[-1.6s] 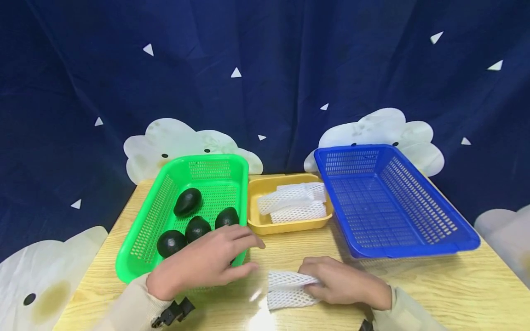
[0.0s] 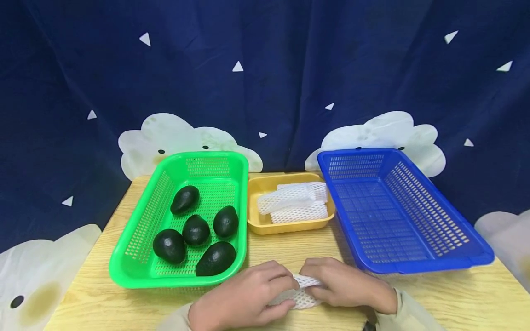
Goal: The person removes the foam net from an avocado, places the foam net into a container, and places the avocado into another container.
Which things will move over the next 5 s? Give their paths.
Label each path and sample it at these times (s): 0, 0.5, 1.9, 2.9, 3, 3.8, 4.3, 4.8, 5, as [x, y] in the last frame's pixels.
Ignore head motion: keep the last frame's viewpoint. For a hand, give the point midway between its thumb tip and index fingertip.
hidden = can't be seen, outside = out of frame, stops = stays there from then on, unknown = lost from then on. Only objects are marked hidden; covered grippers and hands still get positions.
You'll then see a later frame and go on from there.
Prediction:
white foam net sleeve: [298, 292] [297, 290] [302, 291] [315, 274] [317, 271] [311, 215] [300, 195] [295, 176] [295, 170]
left hand: [297, 295] [291, 280] [289, 279] [289, 282] stops
right hand: [304, 287] [306, 287] [318, 283] [334, 265] [336, 263] [333, 213] [322, 194] [314, 173] [312, 168]

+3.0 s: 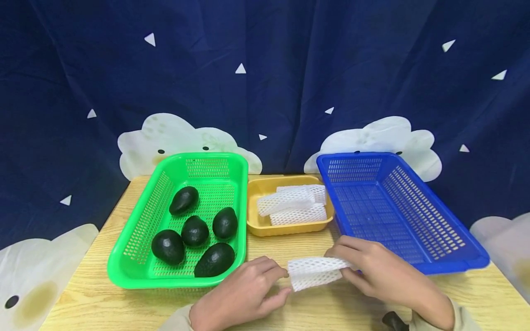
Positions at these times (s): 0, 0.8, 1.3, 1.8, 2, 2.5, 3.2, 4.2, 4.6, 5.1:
white foam net sleeve: [316, 273] [311, 217] [300, 197] [296, 178] [295, 172] [290, 171] [287, 174] stops
right hand: [335, 264] [332, 215] [322, 196] [314, 176] [312, 170] [304, 170] [300, 171] [299, 168] [298, 172] [296, 181]

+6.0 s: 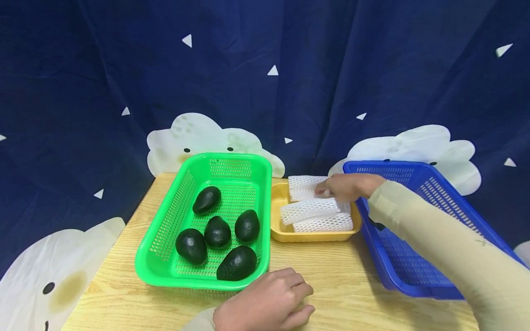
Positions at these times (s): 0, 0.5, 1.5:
right hand: [326, 194] [327, 188] [314, 187]

